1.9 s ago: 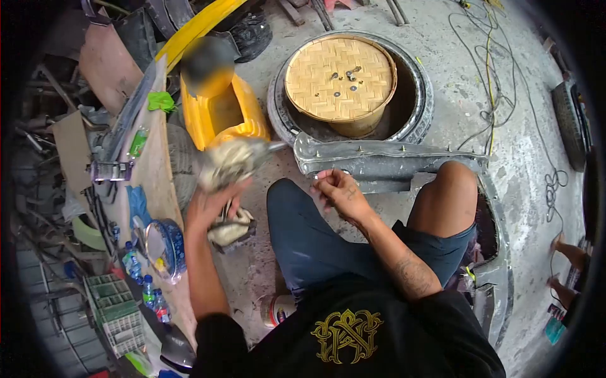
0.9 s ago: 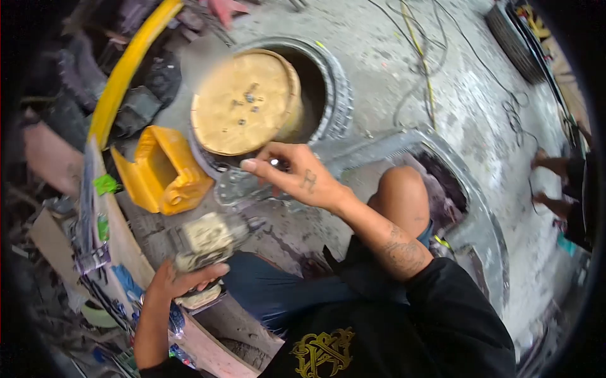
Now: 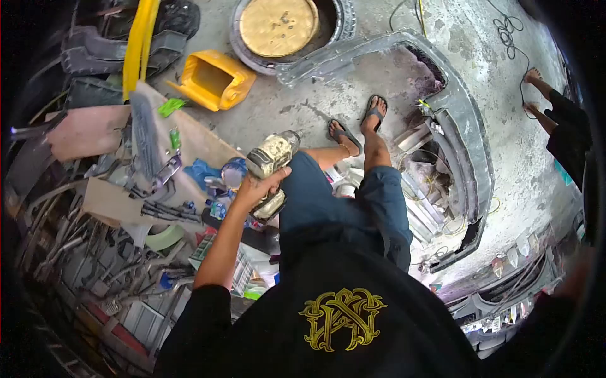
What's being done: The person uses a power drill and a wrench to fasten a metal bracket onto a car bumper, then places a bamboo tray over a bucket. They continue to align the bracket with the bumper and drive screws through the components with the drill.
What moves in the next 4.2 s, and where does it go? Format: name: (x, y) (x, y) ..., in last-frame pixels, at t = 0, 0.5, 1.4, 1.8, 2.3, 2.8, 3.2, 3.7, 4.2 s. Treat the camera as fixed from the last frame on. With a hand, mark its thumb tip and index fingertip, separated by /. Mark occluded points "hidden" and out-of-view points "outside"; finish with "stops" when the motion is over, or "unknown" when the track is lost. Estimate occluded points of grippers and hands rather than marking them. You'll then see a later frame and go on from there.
cordless power drill: (271, 170) (186, 170) (177, 168) (179, 167) (180, 170) (185, 167) (167, 146) (225, 69) (256, 70)
left hand: (287, 172)/(280, 177) (198, 173)/(196, 174) (187, 171)/(187, 168) (190, 171)/(188, 169) (189, 175)/(187, 173) (195, 171)/(194, 170) (180, 147)/(177, 148) (238, 56)/(237, 72) (269, 59)/(267, 71)
right hand: (487, 126)/(489, 115) (269, 160)/(283, 144) (271, 373)/(312, 331) outside outside unknown

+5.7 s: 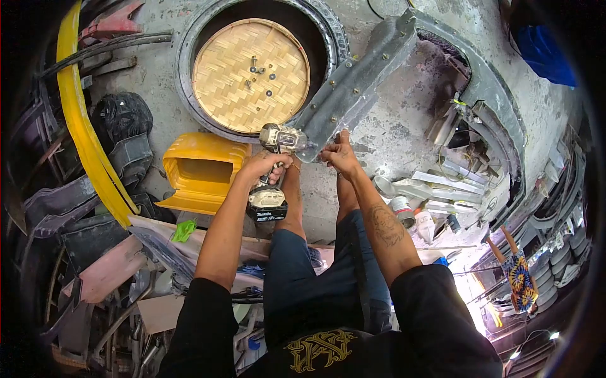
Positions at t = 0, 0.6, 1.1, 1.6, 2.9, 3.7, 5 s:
cordless power drill: (275, 164) (273, 164) (270, 163) (263, 166) (267, 163) (314, 137) (231, 109)
small metal wrench: (324, 161) (322, 160) (321, 158) (326, 150) (330, 151) (337, 154) (340, 126)
left hand: (291, 161)/(286, 165) (289, 157)/(292, 165) (284, 157)/(290, 165) (271, 155)/(281, 162) (283, 170)/(277, 162) (321, 148)/(310, 137) (244, 104)/(239, 100)
right hand: (321, 152)/(322, 146) (323, 149)/(324, 147) (320, 148)/(322, 143) (314, 144)/(323, 146) (322, 152)/(322, 149) (329, 158)/(332, 151) (346, 102)/(342, 100)

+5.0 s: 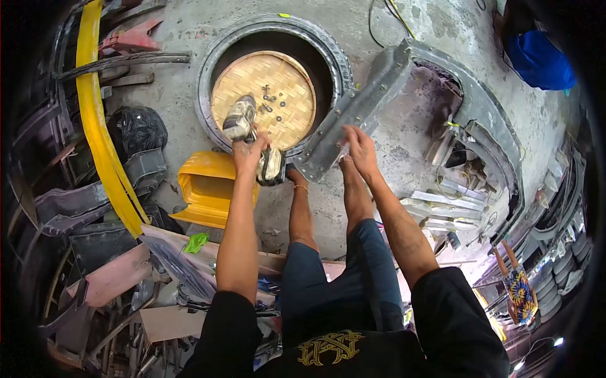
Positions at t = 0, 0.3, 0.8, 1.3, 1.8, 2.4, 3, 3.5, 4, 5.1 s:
cordless power drill: (250, 134) (297, 168) (303, 158) (303, 157) (302, 159) (278, 149) (254, 103) (260, 101) stops
left hand: (261, 131)/(256, 126) (318, 165)/(309, 163) (326, 154)/(323, 157) (326, 155)/(318, 156) (325, 154)/(323, 159) (300, 144)/(300, 146) (269, 110)/(251, 102) (295, 113)/(287, 107) (343, 135)/(335, 143) (340, 144)/(338, 144)
right hand: (348, 131)/(345, 129) (355, 155)/(354, 157) (346, 149)/(342, 149) stops

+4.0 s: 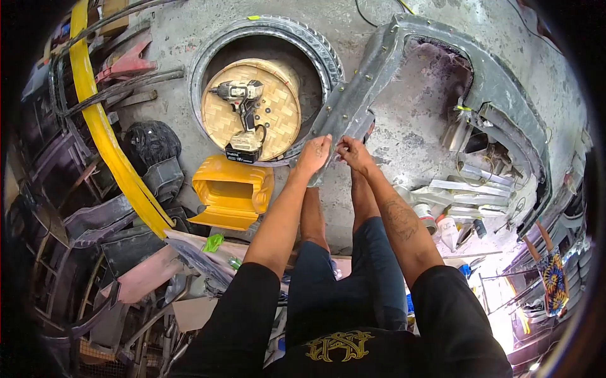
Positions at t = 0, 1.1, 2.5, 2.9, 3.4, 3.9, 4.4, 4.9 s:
small metal wrench: (341, 151) (340, 154) (340, 150) (340, 152) (340, 152) (325, 158) (335, 157) hidden
left hand: (330, 137)/(325, 145) (329, 146)/(328, 145) (326, 144)/(323, 142) (329, 145)/(329, 143) (317, 143)/(314, 138) (310, 147)/(311, 146) (266, 173)/(267, 179) (246, 306)/(254, 304)
right hand: (336, 147)/(337, 145) (337, 150)/(337, 146) (337, 149)/(340, 144) (336, 152)/(339, 149) (336, 150)/(338, 148) (323, 161)/(325, 154) (329, 162)/(329, 140) (354, 335)/(355, 332)

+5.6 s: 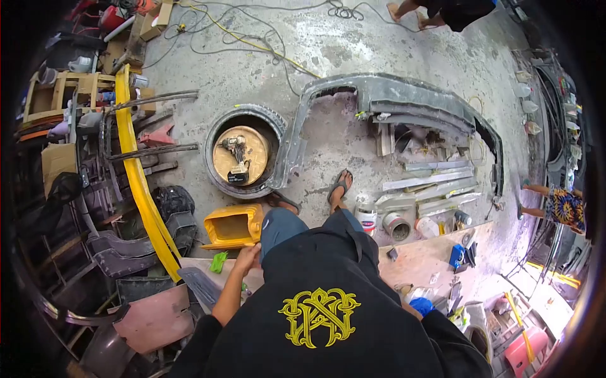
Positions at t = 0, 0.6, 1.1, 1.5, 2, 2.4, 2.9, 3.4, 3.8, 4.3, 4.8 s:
cordless power drill: (238, 156) (238, 156) (238, 156) (238, 156) (234, 154) (230, 153) (264, 159) (267, 153) stops
small metal wrench: hidden hidden hidden hidden (302, 137) (298, 147) (298, 149) (296, 147) stops
left hand: (258, 245)/(259, 253) (274, 237)/(275, 244) (299, 214)/(292, 213) (270, 190)/(271, 194) (239, 148)/(230, 149) (232, 147)/(226, 149) (266, 144)/(267, 148) (270, 141)/(271, 145) (270, 143)/(269, 146) stops
right hand: (372, 265)/(374, 272) (406, 237)/(408, 242) (372, 188)/(387, 198) (325, 109)/(332, 112) (295, 137)/(299, 138) (289, 142)/(290, 142) (291, 142)/(291, 142) (291, 139)/(290, 142) (290, 139)/(290, 141) (285, 133)/(290, 143) (284, 134)/(292, 142)

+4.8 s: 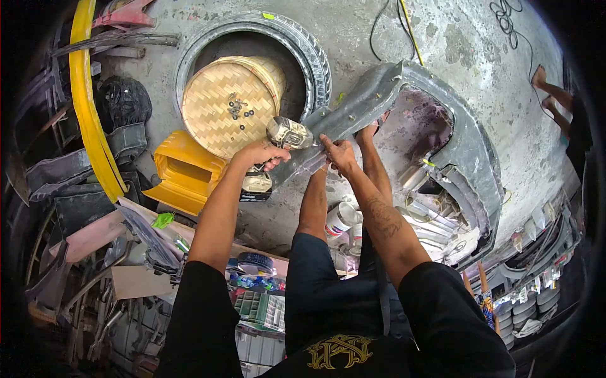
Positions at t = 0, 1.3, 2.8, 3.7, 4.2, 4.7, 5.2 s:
cordless power drill: (276, 151) (219, 120) (226, 101) stops
small metal wrench: (332, 164) (326, 158) (333, 168) (324, 169) (321, 172) stops
left hand: (290, 157)/(283, 157) (230, 118)/(208, 116) (268, 126)/(261, 120) (323, 138)/(315, 143) (320, 142)/(317, 144) stops

